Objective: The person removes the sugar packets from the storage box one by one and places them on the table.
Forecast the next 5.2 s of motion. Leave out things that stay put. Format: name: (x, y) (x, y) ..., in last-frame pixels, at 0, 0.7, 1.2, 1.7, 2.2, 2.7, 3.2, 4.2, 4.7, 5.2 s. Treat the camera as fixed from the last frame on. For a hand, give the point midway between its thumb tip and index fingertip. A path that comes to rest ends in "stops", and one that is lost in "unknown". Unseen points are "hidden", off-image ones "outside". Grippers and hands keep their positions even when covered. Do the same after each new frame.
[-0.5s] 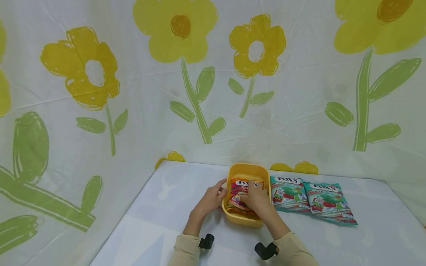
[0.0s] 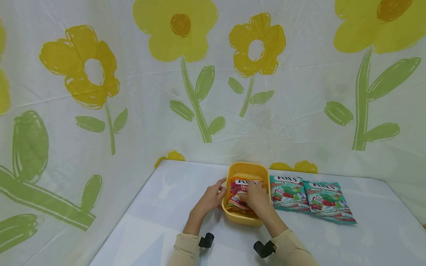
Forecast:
red and orange Fox's Fruits candy packet: (246, 195) (244, 194) (244, 193) (242, 191) (240, 191) (239, 190) (241, 190) (246, 191) (249, 192) (253, 191)
right hand: (245, 192) (250, 184) (246, 179) (244, 178) (240, 175) (240, 175) (243, 176) (249, 177) (253, 179) (258, 179)

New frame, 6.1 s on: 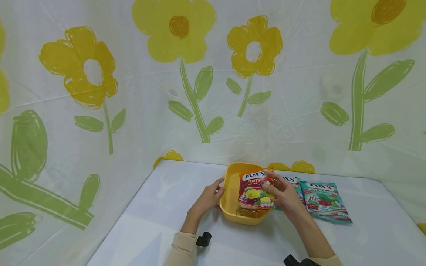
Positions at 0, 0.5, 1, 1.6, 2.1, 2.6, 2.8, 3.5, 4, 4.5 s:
red and orange Fox's Fruits candy packet: (256, 191) (260, 194) (266, 196) (277, 196) (286, 197) (295, 198) (296, 200) (294, 209) (294, 217) (295, 221)
right hand: (263, 177) (269, 179) (276, 183) (287, 182) (298, 181) (307, 182) (307, 184) (302, 193) (299, 200) (298, 204)

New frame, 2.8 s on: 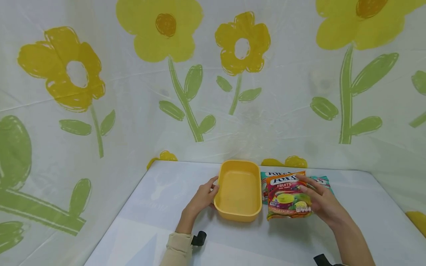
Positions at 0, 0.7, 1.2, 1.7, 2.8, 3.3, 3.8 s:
red and orange Fox's Fruits candy packet: (288, 195) (286, 204) (287, 212) (287, 216) (285, 222) (285, 224) hidden
right hand: (298, 179) (294, 188) (291, 195) (291, 199) (291, 210) (293, 213) unknown

